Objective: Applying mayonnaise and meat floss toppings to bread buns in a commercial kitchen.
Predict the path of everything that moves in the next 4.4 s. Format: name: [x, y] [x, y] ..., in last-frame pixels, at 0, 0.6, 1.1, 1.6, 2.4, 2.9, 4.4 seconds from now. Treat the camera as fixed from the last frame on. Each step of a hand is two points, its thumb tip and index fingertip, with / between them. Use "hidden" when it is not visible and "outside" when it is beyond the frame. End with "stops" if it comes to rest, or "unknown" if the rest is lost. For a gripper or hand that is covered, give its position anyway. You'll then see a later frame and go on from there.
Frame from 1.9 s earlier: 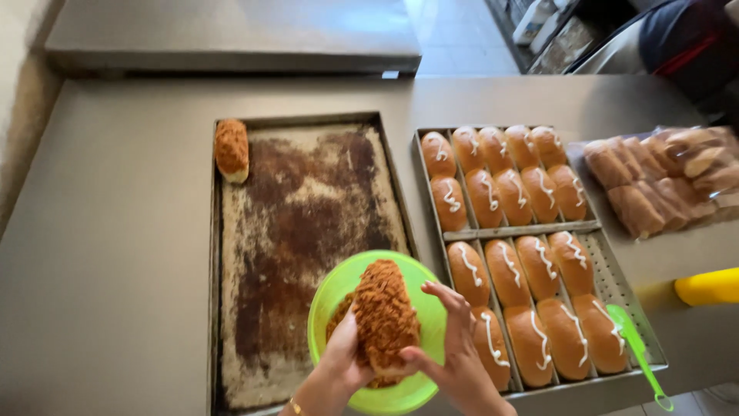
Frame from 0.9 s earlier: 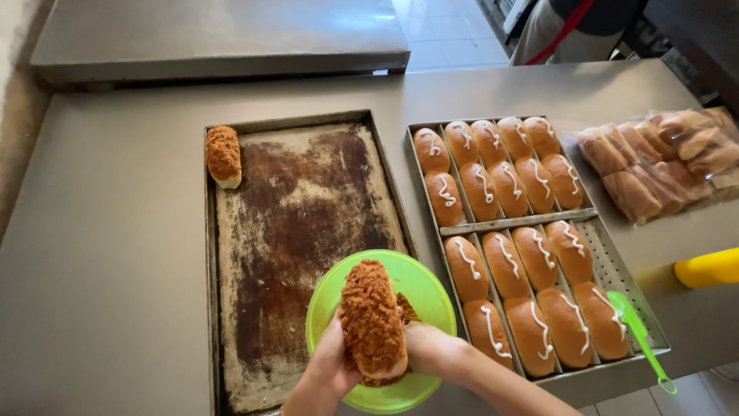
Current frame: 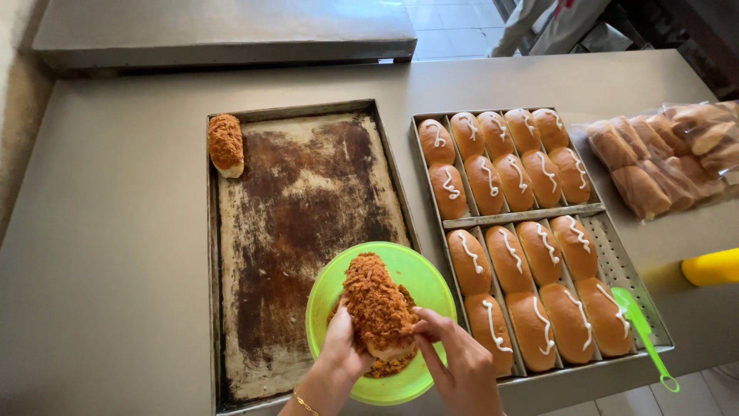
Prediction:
bread bun topped with meat floss: [379, 306] [377, 306] [380, 307] [378, 304] [380, 303] [385, 309] [398, 303]
left hand: [349, 295]/[366, 285] [348, 294]/[371, 287] [351, 293]/[374, 288] [348, 293]/[371, 287] [349, 291]/[372, 282] [349, 295]/[374, 287] [357, 292]/[399, 286]
right hand: [401, 347]/[396, 332] [409, 335]/[408, 326] [411, 337]/[408, 326] [410, 344]/[408, 332] [387, 355]/[405, 318] [387, 330]/[419, 277] [405, 364]/[449, 315]

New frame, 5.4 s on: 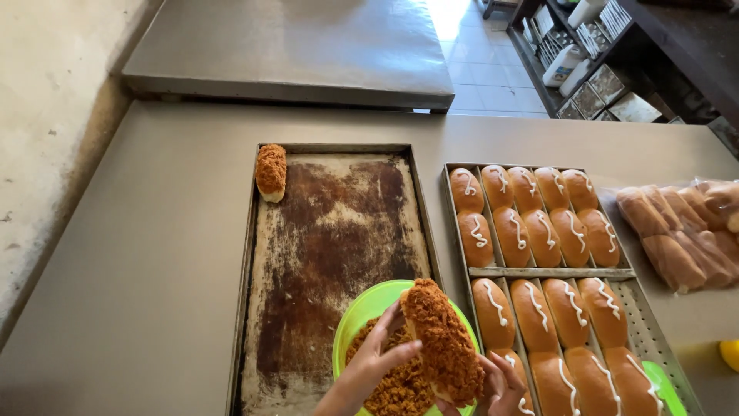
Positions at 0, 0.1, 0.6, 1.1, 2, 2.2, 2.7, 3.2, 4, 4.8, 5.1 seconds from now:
bread bun topped with meat floss: [442, 341] [442, 340] [435, 337] [428, 332] [424, 338] [421, 343] [420, 350] [419, 354] [420, 366] stops
left hand: [417, 343]/[401, 298] [418, 357]/[406, 297] [419, 392]/[406, 289] [444, 388]/[390, 291] [426, 357]/[395, 290] [421, 334]/[388, 293] [404, 326]/[389, 304] [409, 328]/[393, 310] [404, 313]/[394, 312] [403, 313]/[396, 286] [405, 312]/[394, 282]
right hand: [438, 403]/[495, 360] [439, 401]/[495, 358] [436, 402]/[491, 354] [428, 395]/[480, 344] [421, 398]/[473, 348] [415, 398]/[468, 353] [416, 402]/[467, 360] [418, 408]/[468, 367] [459, 405]/[470, 379] [472, 396]/[467, 375] [449, 402]/[471, 373]

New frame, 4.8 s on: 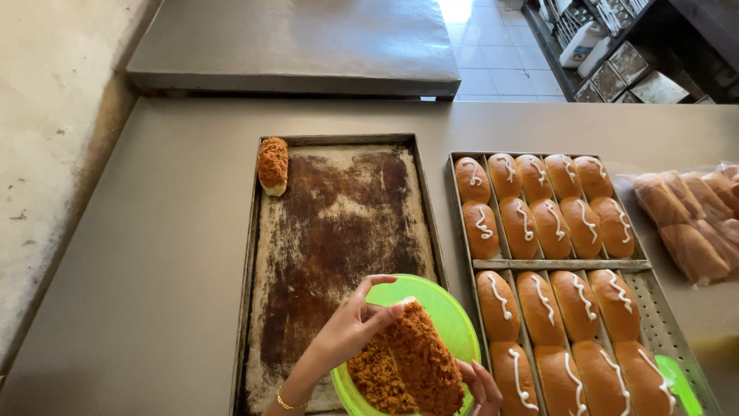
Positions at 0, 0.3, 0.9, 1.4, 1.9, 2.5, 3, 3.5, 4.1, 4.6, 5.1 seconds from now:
bread bun topped with meat floss: [424, 358] [422, 357] [424, 357] [424, 356] [425, 357] [424, 336] [419, 318] [422, 322] [415, 318] [420, 322] [423, 311]
left hand: [399, 307]/[395, 279] [399, 306]/[392, 275] [395, 309]/[390, 268] [384, 299]/[386, 267] [396, 304]/[392, 269] [423, 336]/[392, 290] [376, 308]/[417, 285] [378, 306]/[410, 282] [370, 317]/[396, 285] [412, 324]/[388, 288] [358, 303]/[374, 274]
right hand: [475, 388]/[471, 368] [451, 395]/[474, 366] [480, 386]/[477, 364] [466, 389]/[479, 365] [459, 394]/[481, 363] [428, 396]/[483, 341] [420, 388]/[476, 327] [436, 370]/[480, 316] [414, 393]/[473, 345] [428, 379]/[465, 342] [472, 351]/[486, 317]

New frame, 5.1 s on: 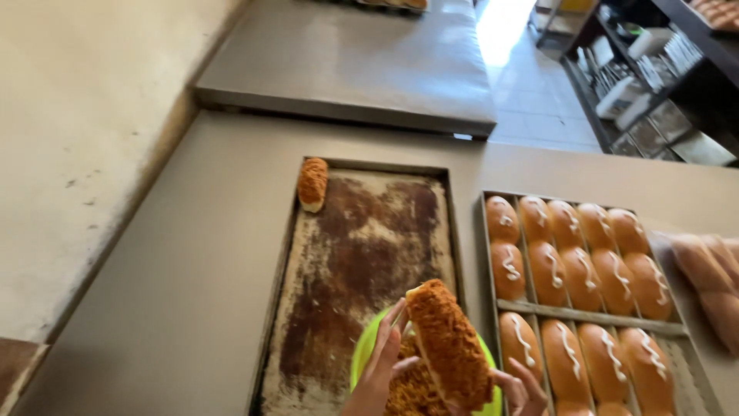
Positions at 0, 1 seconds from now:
bread bun topped with meat floss: [449, 347] [356, 210]
left hand: [394, 328]/[407, 302] [328, 207]/[344, 207]
right hand: [494, 396]/[511, 364] [363, 239]/[390, 200]

